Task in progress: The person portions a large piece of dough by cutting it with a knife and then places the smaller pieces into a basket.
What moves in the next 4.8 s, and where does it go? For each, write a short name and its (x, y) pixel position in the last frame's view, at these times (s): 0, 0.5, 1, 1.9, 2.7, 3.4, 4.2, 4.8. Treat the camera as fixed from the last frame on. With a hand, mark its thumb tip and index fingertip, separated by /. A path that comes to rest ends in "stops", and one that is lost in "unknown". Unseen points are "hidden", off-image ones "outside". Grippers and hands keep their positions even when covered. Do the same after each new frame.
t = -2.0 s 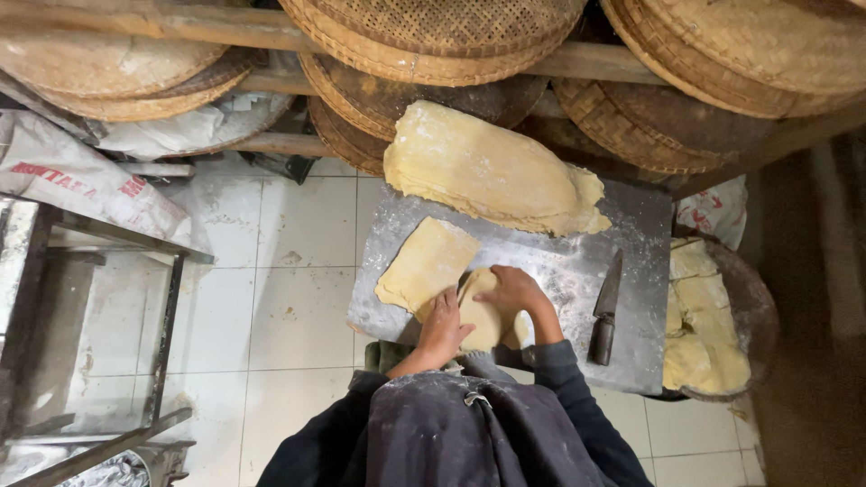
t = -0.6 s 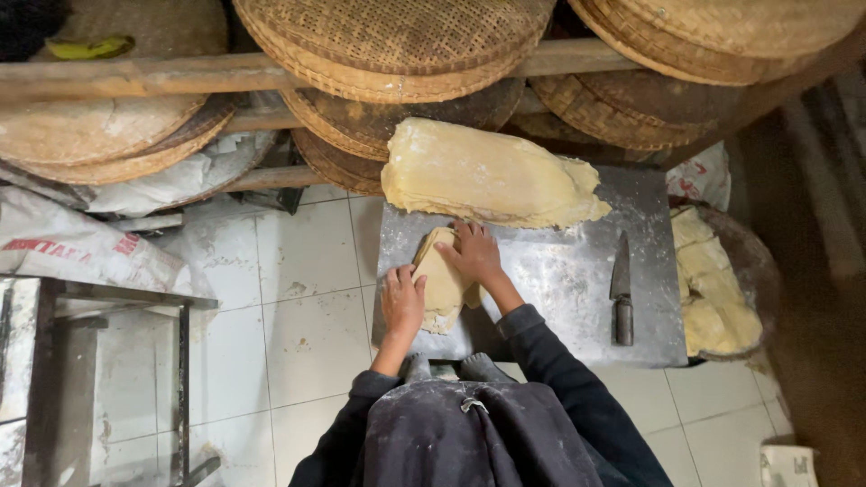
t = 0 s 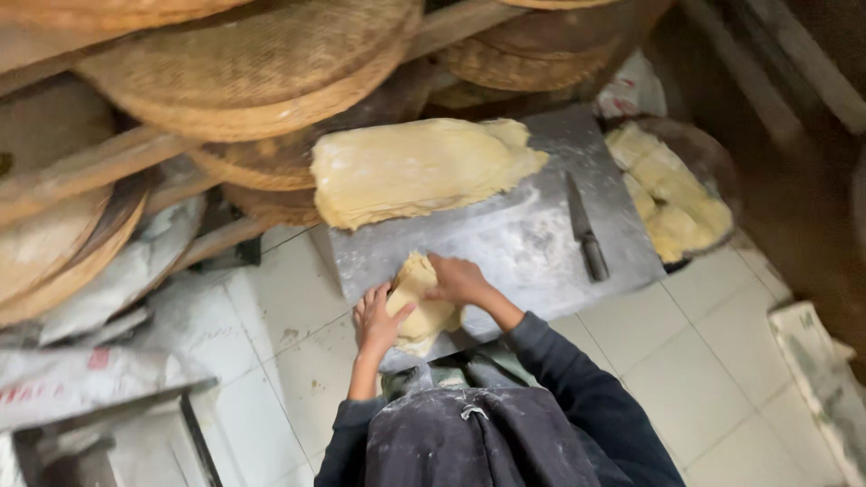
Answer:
folded dough stack: (421, 298) (525, 355) (620, 400) (713, 219) (639, 192) (660, 207) stops
black-handled kitchen knife: (585, 229) (585, 229) (585, 229) (585, 229) (585, 229) (585, 229) (629, 248) (612, 217)
left hand: (414, 308)/(389, 285) (495, 378)/(505, 325) (594, 417)/(586, 377) (741, 266)/(731, 252) (645, 270)/(643, 258) (608, 326)/(587, 314) (413, 237)/(394, 229) (345, 191)/(319, 198)
right hand: (426, 298)/(433, 267) (535, 374)/(552, 345) (640, 407)/(637, 372) (704, 199)/(714, 209) (639, 206)/(633, 206) (649, 149)/(648, 143) (601, 233)/(589, 214) (599, 253)/(604, 225)

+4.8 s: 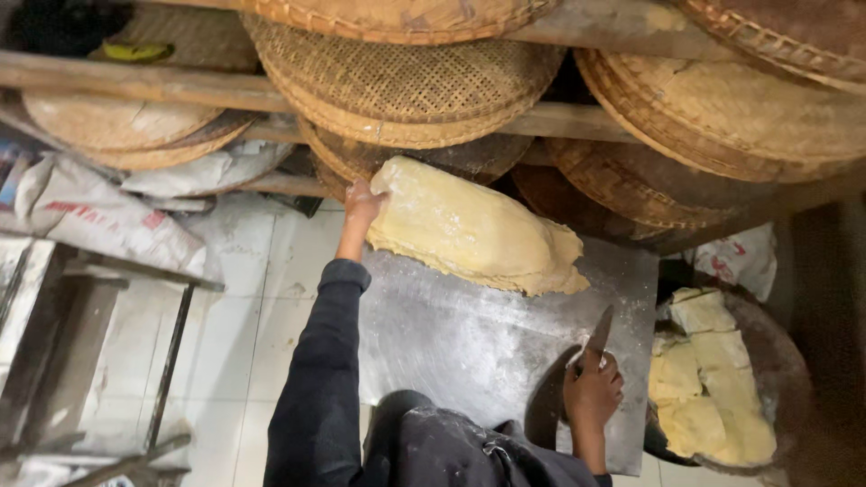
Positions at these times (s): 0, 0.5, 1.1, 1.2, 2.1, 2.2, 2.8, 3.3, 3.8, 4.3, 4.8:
black-handled kitchen knife: (594, 346) (600, 353) (609, 357) (610, 354) (600, 359) (600, 359) (600, 359) (586, 339) (600, 374) (458, 326) (455, 313)
long layered dough sheet: (467, 223) (476, 218) (464, 220) (464, 218) (550, 202) (579, 219) (456, 322) (455, 335) (469, 341) (483, 326) (483, 326)
left hand: (391, 193)/(369, 187) (403, 192)/(385, 177) (392, 188)/(366, 176) (389, 181)/(364, 177) (560, 157)/(556, 139) (589, 167)/(585, 145) (380, 309)/(367, 299) (373, 327)/(359, 324) (414, 286)/(403, 275) (442, 290)/(446, 266) (453, 298)/(454, 270)
right hand: (571, 369)/(590, 347) (591, 384)/(609, 363) (609, 390)/(629, 372) (607, 391)/(629, 373) (499, 304)/(477, 289) (521, 280)/(487, 262) (543, 336)/(524, 329) (573, 359)/(587, 347) (592, 388)/(617, 382) (473, 350)/(485, 328) (460, 339)/(480, 302)

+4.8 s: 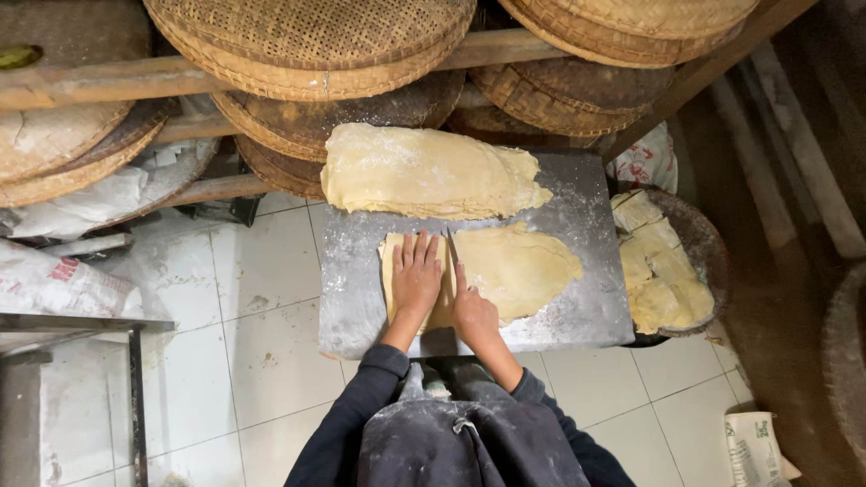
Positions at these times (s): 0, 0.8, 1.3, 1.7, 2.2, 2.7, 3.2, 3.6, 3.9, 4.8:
black-handled kitchen knife: (455, 264) (453, 261) (453, 262) (449, 259) (451, 274) (450, 275) (449, 286) (451, 301) (451, 300) (446, 267)
right hand: (454, 301)/(465, 261) (458, 317)/(462, 273) (457, 316)/(462, 271) (447, 308)/(458, 267) (451, 316)/(461, 275) (454, 320)/(459, 279) (452, 329)/(459, 287) (454, 338)/(462, 298) (454, 342)/(460, 299) (445, 296)/(452, 255)

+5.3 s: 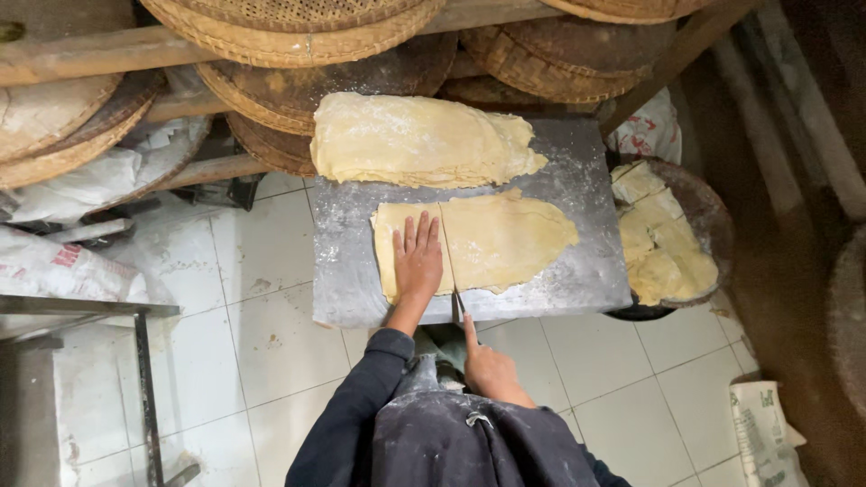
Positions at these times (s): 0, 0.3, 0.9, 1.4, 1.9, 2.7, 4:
black-handled kitchen knife: (459, 306) (508, 282) (495, 239) (490, 239) (489, 242) (486, 249) (490, 278)
left hand: (437, 247)/(434, 219) (448, 245)/(443, 218) (486, 237)/(482, 209) (486, 239)/(487, 213) (485, 240)/(484, 212) (485, 246)/(479, 215) (483, 250)/(476, 217)
right hand: (471, 362)/(472, 313) (514, 327)/(515, 281) (496, 272)/(505, 232) (492, 275)/(500, 235) (494, 279)/(498, 240) (490, 283)/(498, 247) (499, 326)/(500, 284)

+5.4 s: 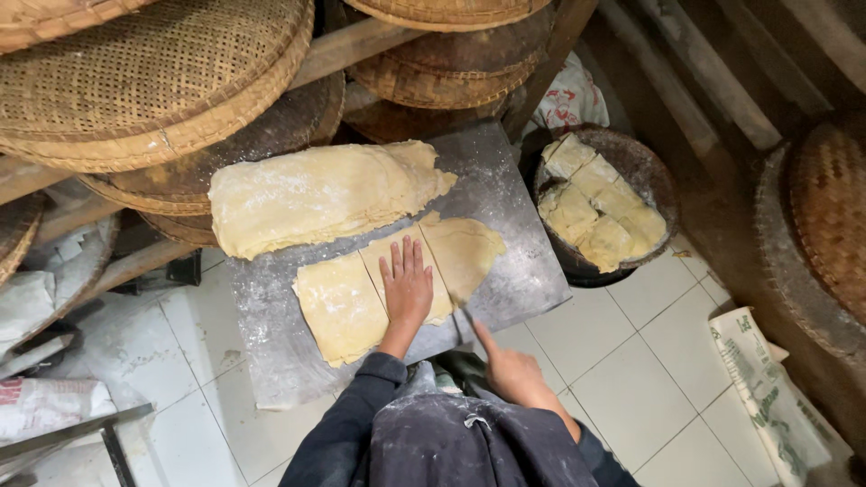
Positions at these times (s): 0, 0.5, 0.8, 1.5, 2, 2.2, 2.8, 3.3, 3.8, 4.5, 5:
black-handled kitchen knife: (468, 318) (426, 247) (427, 251) (459, 308) (494, 235) (493, 215) (494, 237) stops
tapered dough piece: hidden hidden hidden hidden (463, 258) (463, 258) (471, 265) (490, 268) (491, 277) (410, 295) (397, 300)
left hand: (429, 269)/(415, 240) (423, 275)/(415, 245) (423, 276)/(416, 246) (433, 274)/(418, 246) (396, 262)/(376, 242) (398, 257)/(376, 239) (397, 265)/(377, 249) (400, 272)/(380, 257) (443, 302)/(419, 270) (428, 305)/(400, 292) (419, 316)/(393, 299)
right hand: (492, 361)/(478, 317) (437, 276)/(434, 242) (439, 280)/(437, 246) (479, 341)/(467, 301) (504, 253)/(513, 249) (499, 222)/(508, 214) (458, 260)/(465, 234) (488, 257)/(489, 234) (492, 273)/(491, 257) (409, 269)/(407, 255) (389, 278)/(388, 245)

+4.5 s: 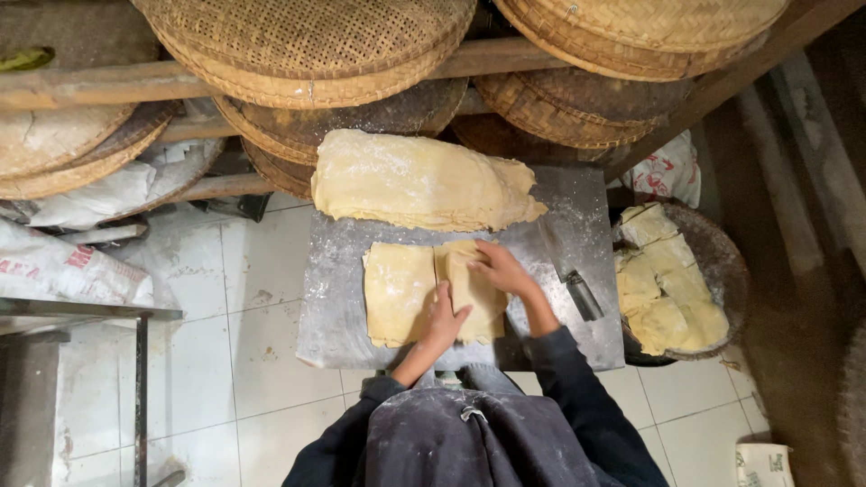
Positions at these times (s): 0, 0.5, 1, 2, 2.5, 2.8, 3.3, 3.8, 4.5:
floury rectangular dough piece: (401, 294) (401, 294) (401, 294) (412, 286) (447, 324) (457, 313) (454, 308) (475, 275) (464, 266)
left hand: (471, 307)/(449, 284) (460, 312)/(441, 287) (399, 306)/(362, 288) (403, 272)/(374, 264) (436, 320)/(443, 300) (436, 319)/(440, 296) (424, 294)/(431, 274) (461, 247)/(468, 226) (441, 266)/(411, 245)
right hand: (468, 266)/(471, 252) (448, 266)/(459, 235) (472, 298)/(480, 268) (477, 294)/(475, 270) (458, 336)/(440, 293) (461, 322)/(457, 304) (472, 319)/(470, 299) (482, 314)/(482, 305) (485, 288)/(500, 265)

